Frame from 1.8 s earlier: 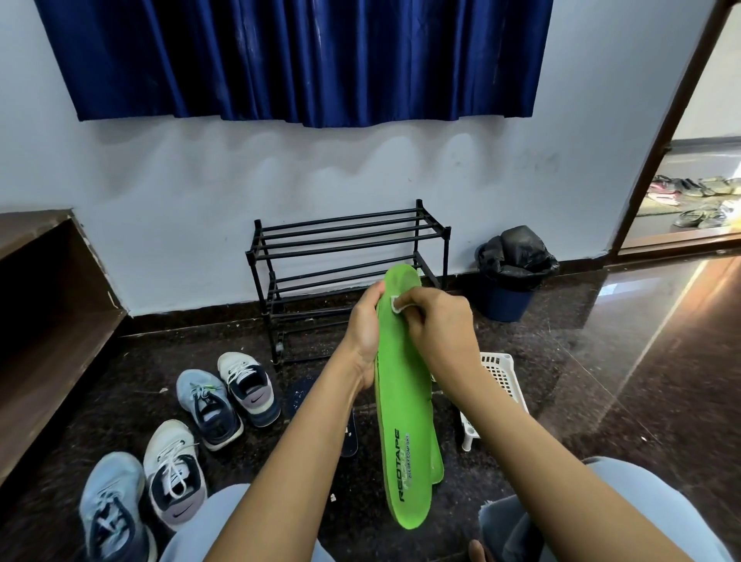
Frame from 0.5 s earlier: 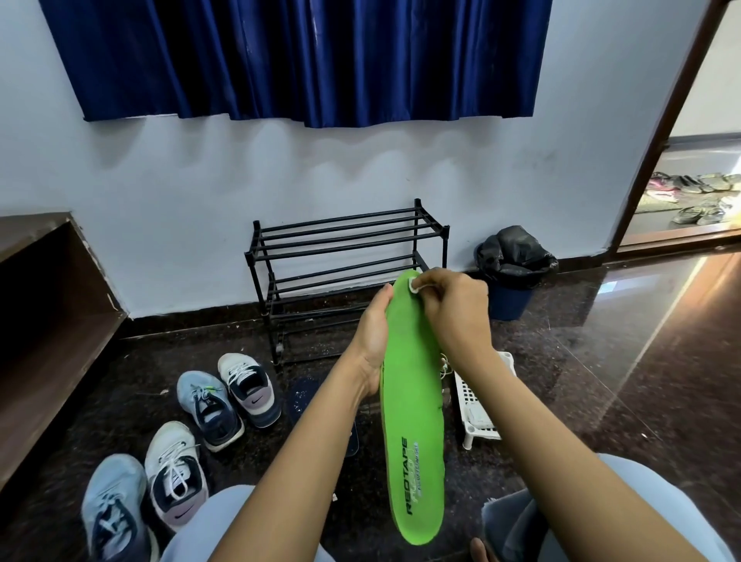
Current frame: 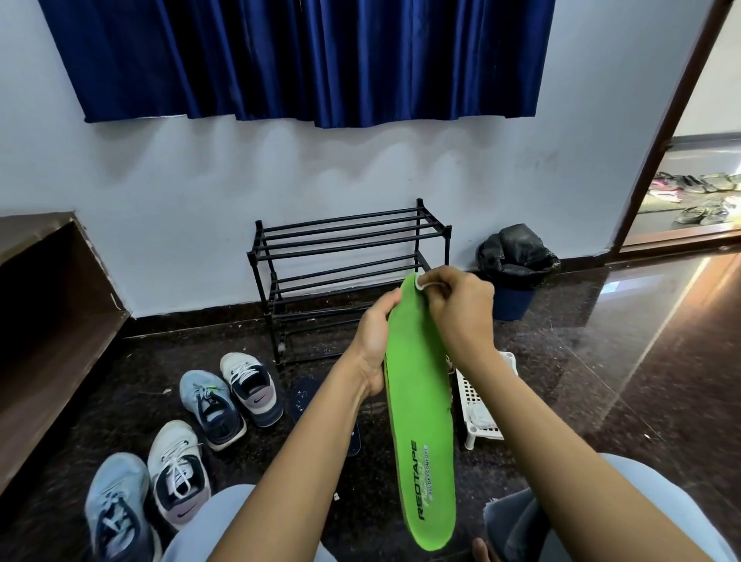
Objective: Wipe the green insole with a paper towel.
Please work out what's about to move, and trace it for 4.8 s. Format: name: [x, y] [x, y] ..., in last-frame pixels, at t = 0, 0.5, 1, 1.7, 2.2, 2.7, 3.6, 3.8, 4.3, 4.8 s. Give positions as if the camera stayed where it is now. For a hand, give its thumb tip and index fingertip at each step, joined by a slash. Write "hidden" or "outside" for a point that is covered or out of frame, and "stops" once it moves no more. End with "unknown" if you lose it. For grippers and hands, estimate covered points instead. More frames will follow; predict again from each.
green insole: [419, 410] [419, 410] [416, 411] [412, 407] [413, 410] [411, 405] [387, 378] [377, 370] [367, 365] [375, 391]
white paper towel: [420, 282] [419, 277] [419, 276] [407, 285] [418, 281] [417, 282] [391, 277] [387, 270] [415, 291] [392, 390]
left hand: [403, 292]/[436, 315] [406, 291]/[442, 316] [406, 294]/[440, 319] [405, 288]/[440, 315] [406, 290]/[442, 315] [401, 289]/[435, 311] [373, 272]/[407, 291] [369, 271]/[402, 289] [339, 291]/[372, 300] [348, 335]/[375, 342]
right hand: [429, 288]/[416, 283] [430, 282]/[416, 277] [427, 280]/[414, 275] [416, 290]/[406, 281] [425, 284]/[414, 281] [427, 286]/[413, 282] [398, 278]/[388, 281] [398, 272]/[385, 273] [414, 292]/[409, 289] [392, 392]/[388, 387]

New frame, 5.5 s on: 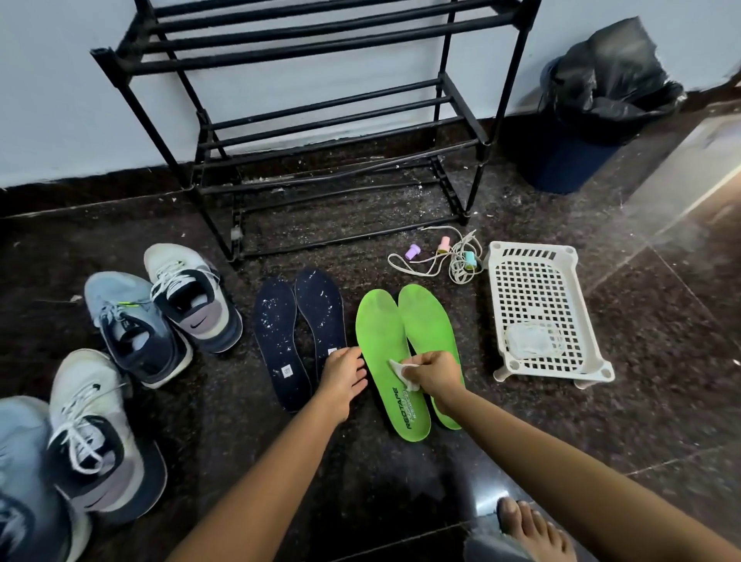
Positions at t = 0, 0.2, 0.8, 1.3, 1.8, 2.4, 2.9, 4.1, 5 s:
white paper towel: [403, 372] [401, 375] [455, 323] [560, 218] [623, 113] hidden hidden hidden hidden
white paper towel: [534, 340] [534, 340] [534, 340] [534, 340] [534, 340] [534, 340] [534, 340] [534, 340] [542, 323]
left hand: [360, 350]/[361, 351] [360, 355]/[360, 356] [385, 339]/[383, 334] [502, 252]/[505, 247] [571, 178]/[575, 175] [572, 182]/[576, 182] [543, 241]/[550, 242] [529, 318]/[534, 321] [514, 333]/[521, 335]
right hand: [402, 373]/[405, 374] [402, 378]/[404, 377] [451, 324]/[452, 320] [561, 223]/[559, 214] [624, 118]/[631, 108] [646, 93]/[650, 87] [569, 215]/[567, 211] [541, 337]/[548, 342] [558, 328]/[563, 320]

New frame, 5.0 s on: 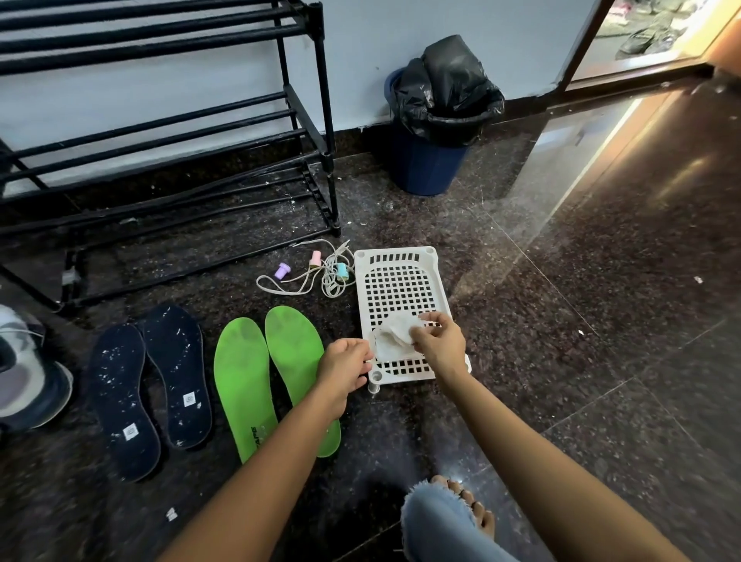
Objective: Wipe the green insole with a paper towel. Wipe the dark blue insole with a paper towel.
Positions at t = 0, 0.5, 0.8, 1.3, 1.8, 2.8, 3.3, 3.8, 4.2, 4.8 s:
white paper towel: [401, 328] [385, 337] [384, 339] [400, 303] [285, 298] [242, 361] [226, 331] [129, 169] outside hidden
dark blue insole: [181, 373] [181, 373] [181, 373] [181, 373] [181, 373] [190, 373] [170, 347] [78, 169] outside outside
left hand: [364, 345]/[371, 346] [366, 346]/[372, 347] [369, 345]/[375, 347] [355, 330]/[361, 329] [199, 268]/[204, 269] [179, 427]/[173, 425] [147, 381]/[145, 368] [20, 267]/[53, 168] outside unknown
right hand: [414, 331]/[418, 322] [390, 341]/[394, 333] [394, 339]/[393, 343] [413, 292]/[409, 302] [293, 301]/[291, 295] [245, 366]/[244, 352] [235, 329]/[223, 318] [136, 203]/[101, 145] outside unknown

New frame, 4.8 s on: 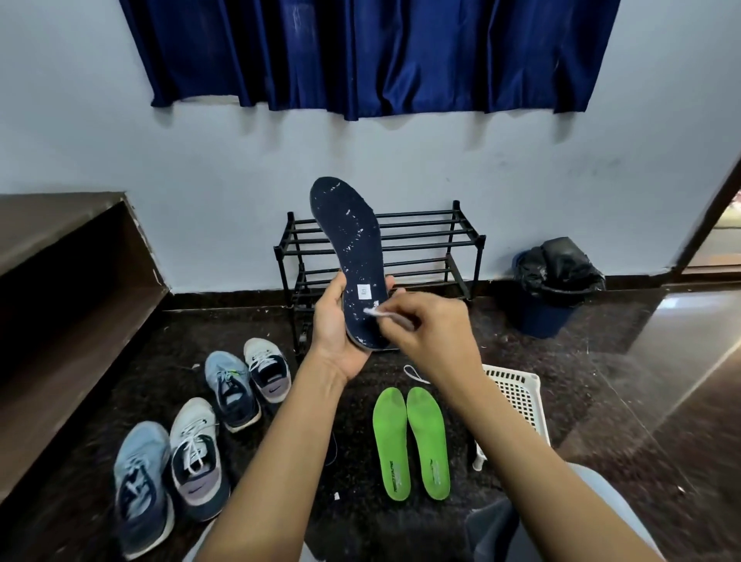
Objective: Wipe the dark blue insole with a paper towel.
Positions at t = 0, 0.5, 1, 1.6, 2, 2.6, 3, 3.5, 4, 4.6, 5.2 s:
white paper towel: [380, 313] [356, 331] [355, 338] [335, 334] [343, 334] [343, 333] [345, 333] [350, 333] [348, 329] [347, 312] [357, 312]
dark blue insole: [358, 260] [348, 262] [333, 262] [325, 263] [328, 263] [324, 265] [328, 265] [339, 264] [340, 266] [346, 263] [353, 260]
left hand: [351, 270]/[386, 275] [341, 269]/[378, 273] [328, 266]/[363, 269] [317, 268]/[355, 271] [320, 267]/[355, 268] [321, 268]/[353, 267] [320, 269]/[354, 271] [332, 271]/[362, 272] [331, 273]/[369, 279] [338, 274]/[383, 289] [348, 274]/[389, 288]
right hand: [383, 317]/[375, 309] [365, 335]/[350, 328] [364, 339]/[344, 337] [345, 338]/[333, 331] [355, 336]/[340, 329] [356, 334]/[339, 328] [353, 334]/[342, 330] [353, 331]/[344, 327] [353, 328]/[346, 323] [354, 316]/[344, 307] [364, 317]/[355, 309]

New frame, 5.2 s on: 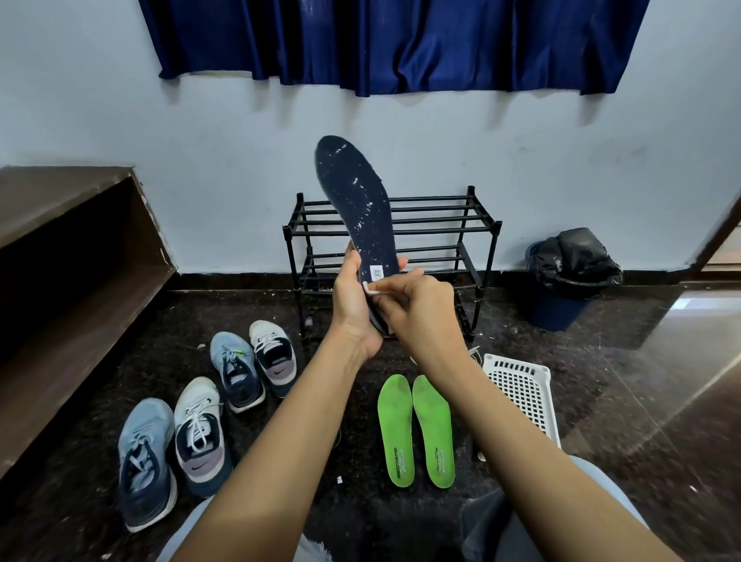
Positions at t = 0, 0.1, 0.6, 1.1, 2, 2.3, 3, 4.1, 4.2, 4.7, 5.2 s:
white paper towel: [370, 289] [373, 307] [370, 307] [367, 312] [362, 306] [367, 287] [360, 307] [351, 307] [354, 296] [347, 300] [349, 304]
dark blue insole: [368, 232] [364, 235] [356, 234] [352, 233] [346, 233] [357, 235] [343, 235] [338, 232] [342, 229] [336, 232] [334, 231]
left hand: [362, 248]/[405, 265] [356, 246]/[394, 257] [352, 249]/[393, 256] [346, 249]/[385, 255] [339, 250]/[377, 254] [353, 252]/[392, 264] [332, 247]/[374, 252] [326, 246]/[371, 255] [335, 249]/[379, 262] [324, 249]/[367, 255] [331, 251]/[368, 254]
right hand: [378, 294]/[368, 285] [377, 307]/[367, 302] [377, 309]/[367, 301] [370, 314]/[362, 307] [378, 308]/[363, 304] [382, 295]/[373, 294] [373, 308]/[356, 303] [366, 309]/[349, 305] [367, 299]/[356, 300] [359, 305]/[351, 302] [364, 310]/[357, 308]

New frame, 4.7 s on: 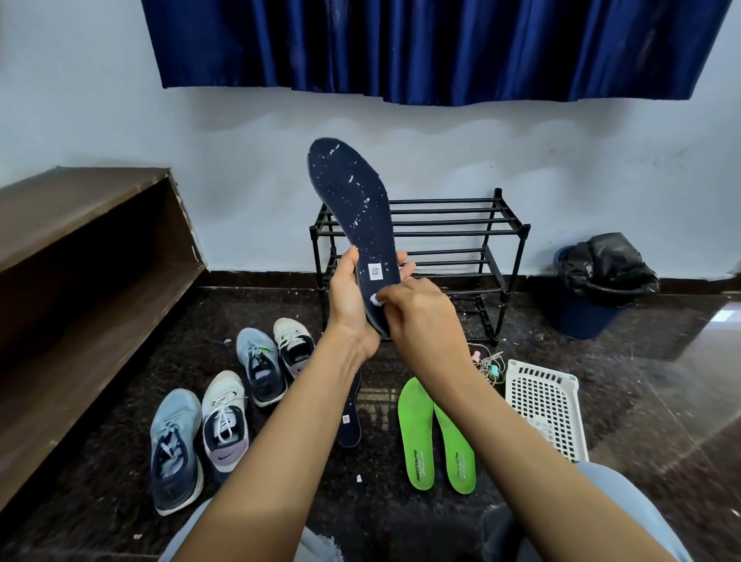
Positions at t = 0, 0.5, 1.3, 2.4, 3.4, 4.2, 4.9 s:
white paper towel: [376, 299] [378, 303] [397, 278] [409, 338] [414, 301] [413, 319] [428, 285]
left hand: [355, 248]/[396, 255] [361, 250]/[397, 254] [378, 254]/[404, 267] [365, 253]/[398, 256] [361, 245]/[397, 249] [356, 246]/[393, 246] [418, 282]/[406, 262]
right hand: [388, 304]/[380, 301] [393, 310]/[386, 307] [406, 280]/[405, 279] [404, 335]/[402, 340] [426, 309]/[416, 283] [403, 307]/[410, 301] [432, 286]/[436, 280]

